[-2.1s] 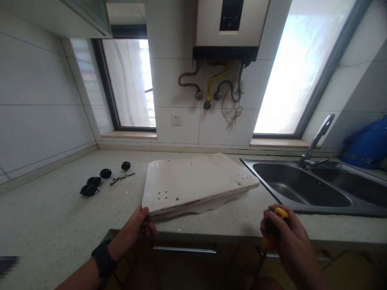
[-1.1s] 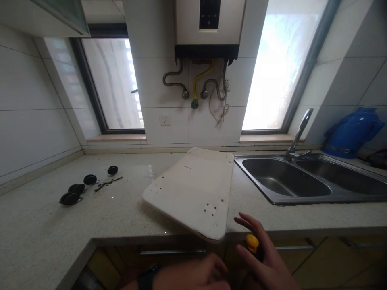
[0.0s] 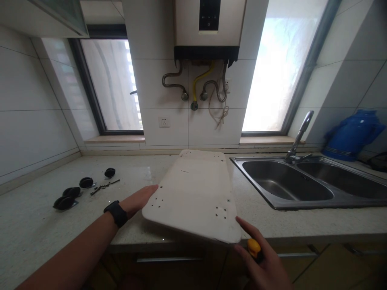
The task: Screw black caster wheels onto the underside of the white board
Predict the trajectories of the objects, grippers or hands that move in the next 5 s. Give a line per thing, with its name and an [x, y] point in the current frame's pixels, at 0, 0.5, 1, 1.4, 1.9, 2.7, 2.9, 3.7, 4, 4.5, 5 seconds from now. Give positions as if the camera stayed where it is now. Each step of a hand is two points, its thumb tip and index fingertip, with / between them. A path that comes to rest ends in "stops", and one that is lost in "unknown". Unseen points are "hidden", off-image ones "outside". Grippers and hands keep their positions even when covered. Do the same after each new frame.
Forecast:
white board: [196, 189] [206, 196] [213, 198] [213, 198] [193, 184] [182, 182] stops
yellow and black screwdriver: [255, 253] [270, 256] [266, 266] [267, 266] [264, 234] [253, 219] [255, 218] [251, 221] stops
small dark screw: hidden hidden hidden hidden hidden hidden hidden hidden [97, 189] [115, 170] [125, 193]
left hand: [166, 190]/[169, 195] [185, 221]/[183, 220] [176, 194]/[174, 201] [160, 162]/[157, 161] [142, 178]/[135, 174] [120, 197]/[118, 196] [102, 190]/[103, 189] [97, 190]/[96, 192] [98, 191]/[98, 193] [121, 175]/[123, 170] [135, 192]/[137, 189]
right hand: [238, 242]/[238, 220] [258, 217]/[259, 212] [250, 236]/[247, 249] [250, 232]/[246, 249] [246, 198]/[245, 205] [239, 186]/[239, 189] [251, 192]/[247, 189] [245, 195]/[243, 192] stops

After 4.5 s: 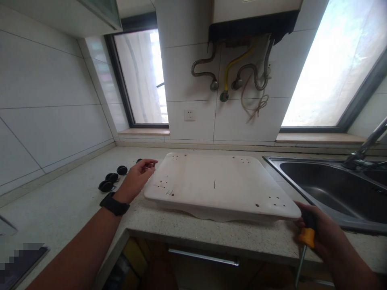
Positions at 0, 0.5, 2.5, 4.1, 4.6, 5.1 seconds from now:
white board: [216, 182] [216, 182] [224, 181] hidden [218, 184] [219, 184]
yellow and black screwdriver: [307, 238] [306, 237] hidden [206, 175] [203, 172] [206, 171]
small dark screw: [155, 164] [169, 191] [195, 203] stops
left hand: [156, 168]/[156, 163] [171, 187]/[172, 183] [173, 190]/[173, 175] unknown

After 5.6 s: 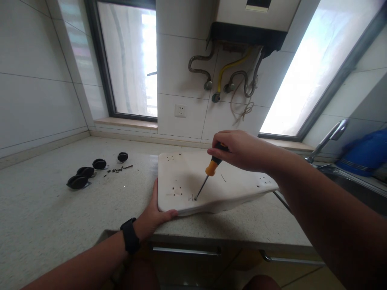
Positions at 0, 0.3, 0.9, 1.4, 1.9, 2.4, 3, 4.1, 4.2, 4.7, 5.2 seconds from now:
right hand: [209, 154]/[214, 153] [215, 161]/[212, 156] [215, 163]/[209, 154] [218, 164]/[209, 153] [217, 165]/[204, 151] [209, 164]/[202, 149] [215, 155]/[207, 139] [207, 154]/[206, 136] [212, 157]/[209, 134] [206, 152]/[216, 138] [226, 149]/[207, 150]

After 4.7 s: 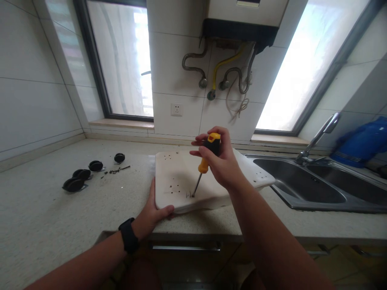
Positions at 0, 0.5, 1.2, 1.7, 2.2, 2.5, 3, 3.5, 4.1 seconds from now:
right hand: [199, 149]/[208, 134] [218, 144]/[200, 146] [205, 145]/[199, 129] [200, 148]/[198, 131] [203, 152]/[201, 131] [202, 150]/[204, 128] [204, 151]/[203, 130] [206, 150]/[205, 133] [209, 146]/[213, 134]

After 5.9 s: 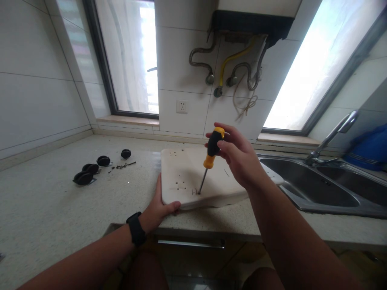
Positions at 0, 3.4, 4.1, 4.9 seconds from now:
yellow and black screwdriver: [209, 161] [301, 210] [304, 213] [304, 215]
small dark screw: hidden [148, 149] [255, 182] [255, 186]
right hand: [215, 142]/[215, 126] [305, 193]/[301, 195] [312, 196]/[306, 197] [311, 196]/[306, 196]

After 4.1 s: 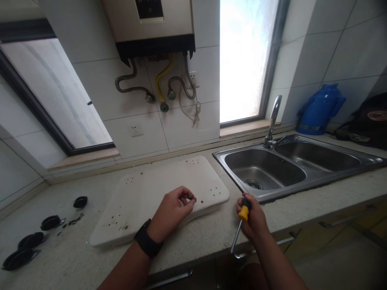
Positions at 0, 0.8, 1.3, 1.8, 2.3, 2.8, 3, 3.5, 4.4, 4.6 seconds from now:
yellow and black screwdriver: [243, 215] [243, 217] [242, 217] [241, 217] [247, 195] [218, 176] [216, 176] [212, 174] [193, 177] [194, 177]
left hand: [195, 201]/[194, 200] [201, 203]/[203, 202] [200, 207]/[204, 202] [198, 208]/[203, 202] [186, 236]/[193, 218] [188, 242]/[192, 234] [188, 242]/[191, 235] [187, 242]/[191, 237] stops
right hand: [246, 195]/[245, 195] [245, 196]/[245, 196] [244, 196]/[244, 196] [243, 196]/[243, 196] [257, 183]/[262, 179] [222, 161]/[231, 151] [218, 163]/[226, 152] [208, 157]/[218, 149] [191, 168]/[185, 144] [193, 165]/[185, 147]

